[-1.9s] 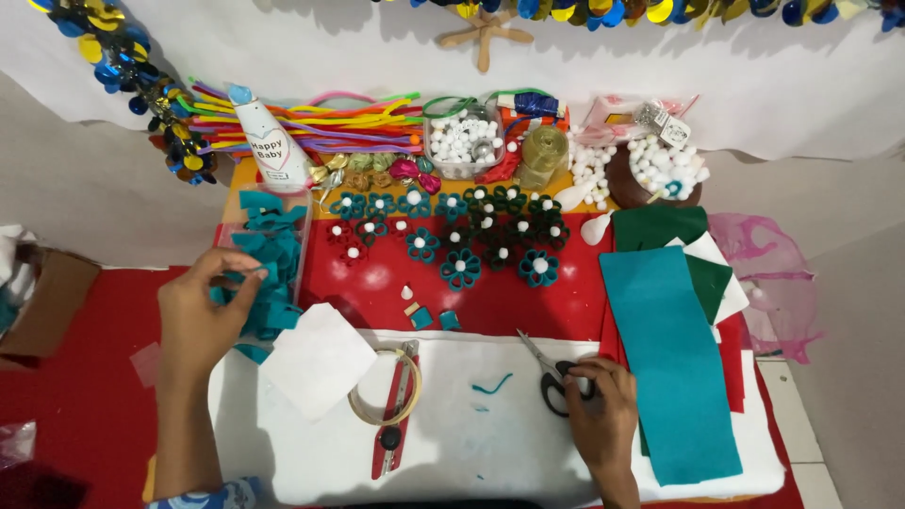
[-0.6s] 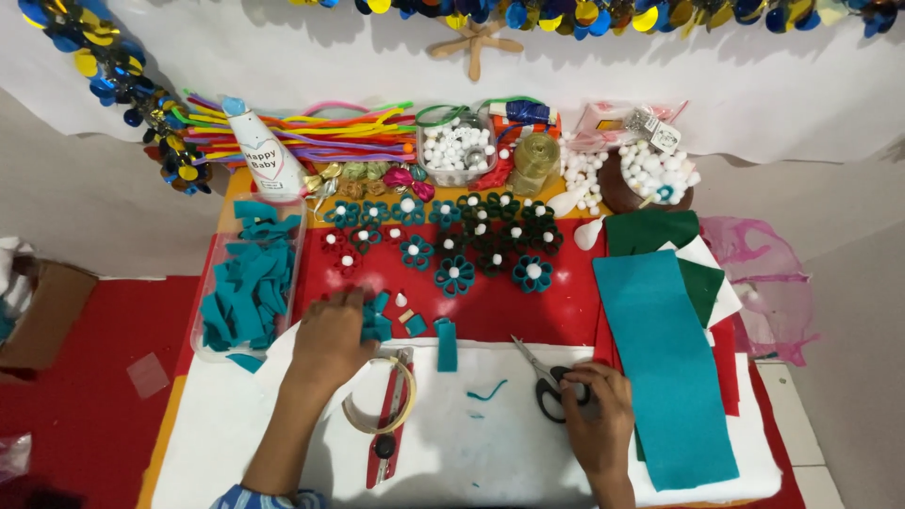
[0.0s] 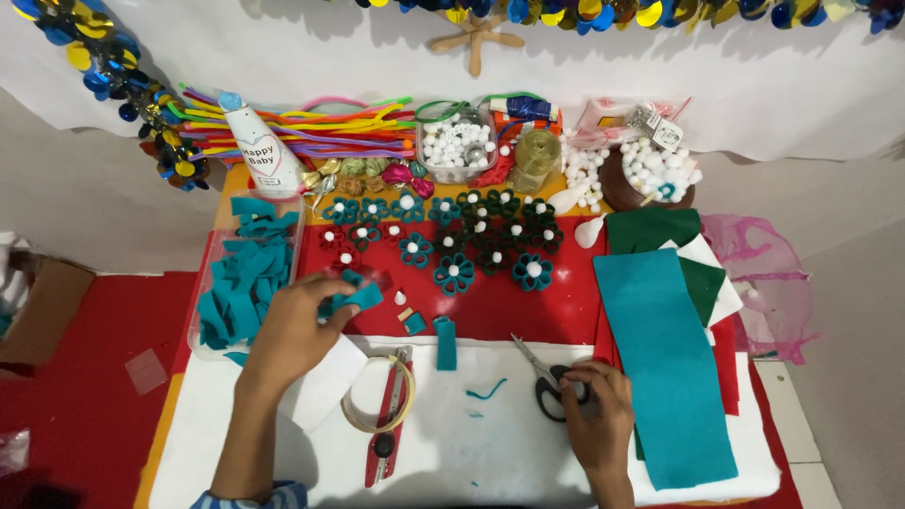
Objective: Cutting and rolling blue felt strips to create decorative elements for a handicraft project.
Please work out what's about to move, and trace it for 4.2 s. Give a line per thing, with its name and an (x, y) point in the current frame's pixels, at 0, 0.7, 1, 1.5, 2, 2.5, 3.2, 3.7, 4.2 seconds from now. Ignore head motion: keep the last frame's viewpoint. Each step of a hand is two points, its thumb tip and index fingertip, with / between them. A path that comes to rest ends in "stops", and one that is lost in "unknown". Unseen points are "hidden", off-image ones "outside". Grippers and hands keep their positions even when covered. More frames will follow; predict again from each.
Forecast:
bunch of teal felt scraps: (346, 294) (342, 289) (344, 296) (416, 387) (387, 376) (436, 396) stops
teal felt petal cluster: (368, 296) (370, 284) (378, 292) (470, 376) (503, 385) (502, 396) (540, 398) (521, 392) (512, 391)
left hand: (356, 309)/(358, 290) (358, 295)/(354, 293) (361, 306)/(352, 295) (445, 392)/(450, 376) (415, 364)/(415, 353) (478, 411)/(463, 398) (476, 399)/(465, 396) (470, 388)/(472, 395) (474, 390)/(473, 394)
right hand: (564, 383)/(567, 375) (564, 382)/(566, 373) (564, 383)/(567, 372) (482, 400)/(485, 355) (517, 393)/(524, 387) (511, 406)/(516, 388) (535, 401)/(549, 383) (520, 402)/(524, 368) (511, 398)/(518, 377)

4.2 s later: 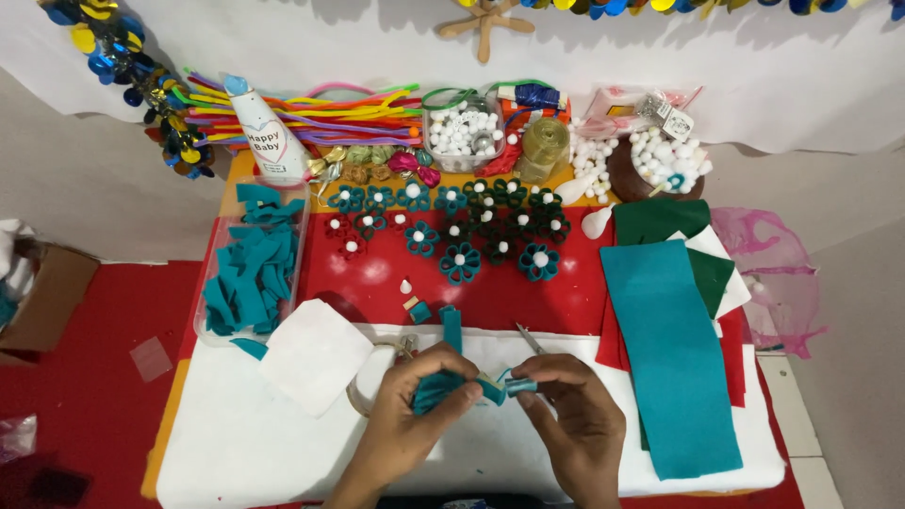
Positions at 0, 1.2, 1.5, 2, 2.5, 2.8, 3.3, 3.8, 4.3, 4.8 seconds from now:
bunch of teal felt scraps: (445, 389) (261, 267) (257, 261) hidden hidden hidden hidden hidden hidden hidden
teal felt petal cluster: (519, 385) (508, 380) (505, 382) (471, 384) (471, 384) (479, 383) (497, 374) (496, 368) (501, 378) (499, 377)
small folded teal felt piece: (420, 311) (420, 311) (420, 311) (420, 311) (423, 319) (425, 324) (451, 398) stops
left hand: (481, 384)/(479, 387) (279, 272)/(260, 248) (268, 254)/(261, 251) (305, 286)/(284, 254) (413, 324)/(424, 294) (433, 324)/(427, 315) (490, 384)/(492, 352) (483, 375)/(500, 346) (493, 392)/(502, 355) (486, 384)/(501, 356)
right hand: (517, 392)/(525, 371) (509, 387)/(510, 373) (505, 386)/(504, 372) (470, 379)/(480, 352) (480, 371)/(487, 346) (470, 395)/(481, 371) (493, 385)/(502, 362) (511, 385)/(514, 358) (508, 393)/(507, 360) (509, 397)/(508, 362)

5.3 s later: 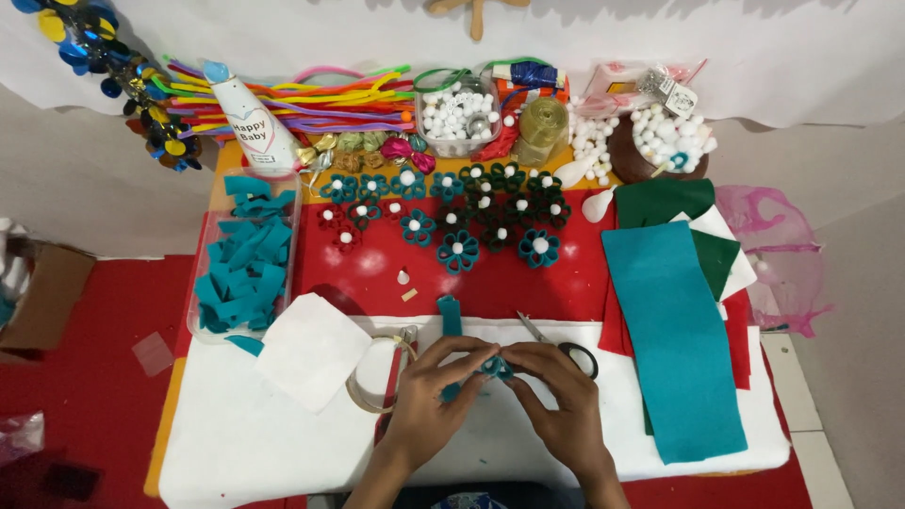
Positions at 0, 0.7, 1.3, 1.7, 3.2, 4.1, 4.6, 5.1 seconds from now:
black-handled scissors: (557, 349) (557, 349) (557, 349) (557, 361) (519, 399) (515, 393) (519, 393) (529, 399)
teal felt strip: (451, 320) (451, 320) (469, 324) (477, 341) (484, 307) (503, 318) (508, 319) (522, 335)
left hand: (482, 371)/(497, 342) (461, 373)/(485, 342) (457, 324)/(459, 318) (458, 333)/(439, 323) (490, 329)/(492, 283) (512, 352)/(505, 292) (518, 357)/(504, 291) (531, 370)/(525, 311)
right hand: (504, 382)/(503, 350) (504, 380)/(494, 351) (520, 374)/(513, 358) (540, 361)/(545, 351) (496, 439)/(508, 388) (474, 429)/(508, 396) (486, 422)/(521, 400) (497, 437)/(529, 405)

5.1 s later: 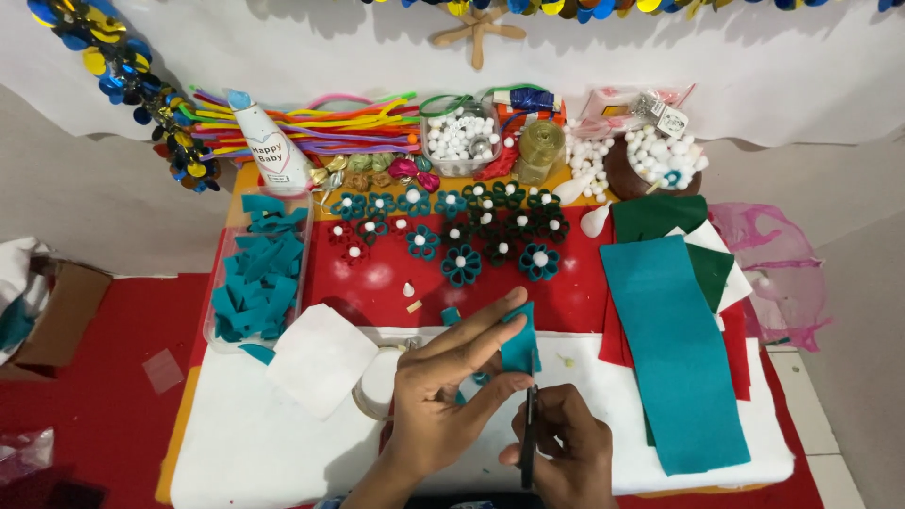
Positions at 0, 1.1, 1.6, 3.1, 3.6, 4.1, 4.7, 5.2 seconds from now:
black-handled scissors: (532, 410) (539, 412) (545, 412) (544, 409) (553, 365) (558, 378) (563, 379) (561, 401)
roll of double-sided tape: (383, 382) (383, 382) (383, 382) (383, 382) (383, 382) (383, 382) (383, 382) (406, 374)
teal felt strip: (519, 339) (533, 360) (531, 365) (529, 373) (504, 339) (486, 336) (475, 344) (475, 344)
left hand: (530, 376)/(523, 320) (541, 399)/(538, 341) (541, 407)/(541, 349) (541, 416)/(540, 354) (519, 384)/(510, 310) (487, 344)/(474, 293) (412, 394)/(392, 331) (433, 409)/(397, 329)
right hand: (500, 448)/(532, 418) (509, 434)/(540, 406) (512, 430)/(544, 402) (510, 422)/(549, 400) (549, 392)/(568, 375) (557, 414)/(583, 372) (551, 415)/(587, 369) (525, 409)/(531, 394)

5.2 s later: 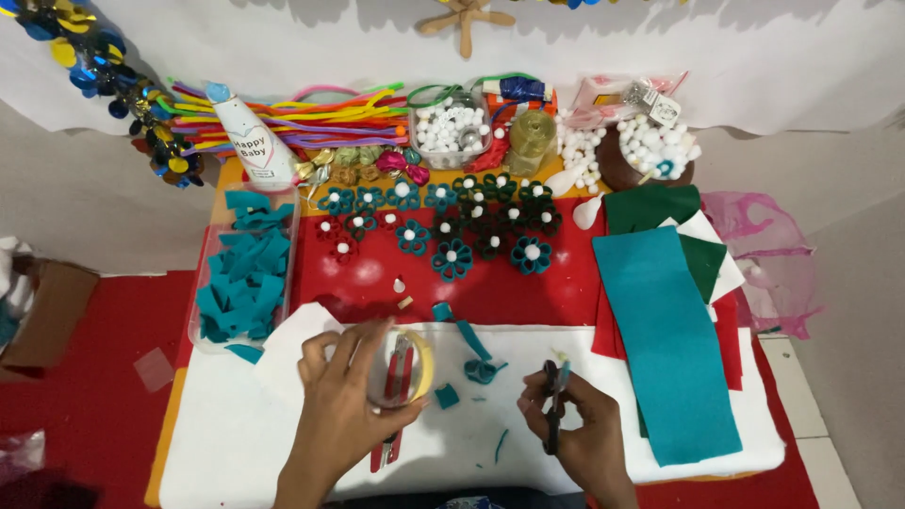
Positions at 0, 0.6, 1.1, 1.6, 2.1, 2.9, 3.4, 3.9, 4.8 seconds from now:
black-handled scissors: (556, 392) (540, 379) (532, 379) (545, 383) (564, 369) (538, 393) (554, 381) (545, 419) (581, 394)
roll of double-sided tape: (397, 369) (450, 382) (453, 391) (457, 397) (455, 398) (449, 383) (396, 370) (366, 375) (366, 375)
small yellowish piece of tape: hidden hidden hidden hidden hidden hidden (517, 348) (498, 398) (501, 357)
left hand: (427, 403)/(389, 323) (487, 434)/(455, 327) (487, 441)/(466, 337) (482, 436)/(474, 349) (486, 432)/(475, 355) (481, 419)/(456, 325) (431, 399)/(394, 330) (495, 399)/(504, 387) (493, 354)/(498, 351)
right hand: (520, 400)/(526, 385) (501, 390)/(497, 362) (501, 381)/(514, 382) (516, 402)/(525, 403) (523, 385)/(535, 389) (513, 444)/(557, 400) (535, 415)/(574, 399) (530, 462)/(574, 440) (519, 388)/(522, 359)

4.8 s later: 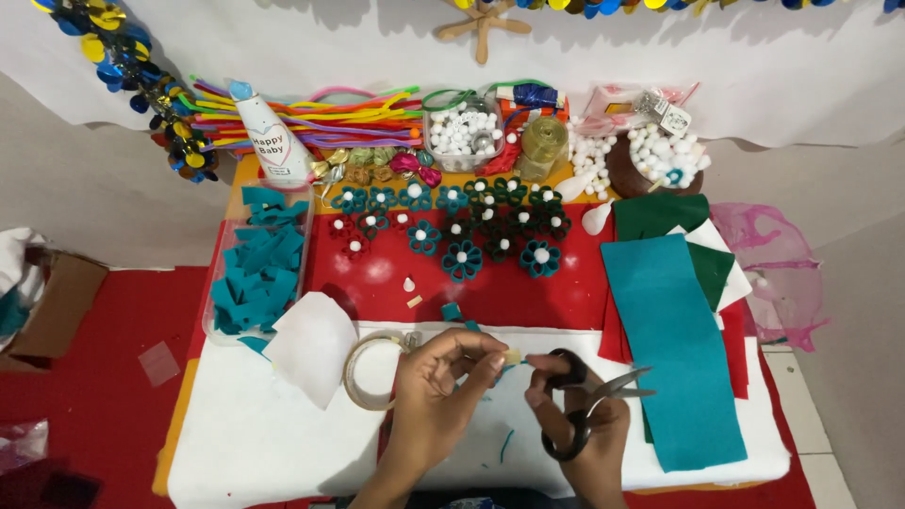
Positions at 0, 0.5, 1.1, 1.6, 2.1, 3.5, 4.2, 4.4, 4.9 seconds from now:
black-handled scissors: (588, 397) (586, 383) (539, 404) (524, 401) (534, 395) (565, 339) stops
teal felt strip: (474, 328) (474, 328) (474, 328) (474, 328) (474, 328) (474, 328) (486, 344) (483, 354) (481, 366)
small yellowish piece of tape: (511, 358) (517, 361) (500, 341) (507, 349) (479, 339) (432, 286) (430, 294) (454, 304) (467, 316)
left hand: (502, 355)/(507, 352) (507, 358)/(508, 356) (489, 346)/(489, 336) (496, 353)/(500, 347) (474, 345)/(476, 338) (450, 336)/(428, 284) (501, 376)/(423, 288) (500, 385)/(451, 298) (494, 389)/(462, 308)
right hand: (526, 390)/(530, 361) (528, 374)/(530, 369) (491, 421)/(513, 405) (483, 427)/(515, 413) (493, 418)/(534, 408) (482, 367)/(492, 347) (508, 361)/(504, 343) (508, 372)/(499, 344) (506, 373)/(517, 351)

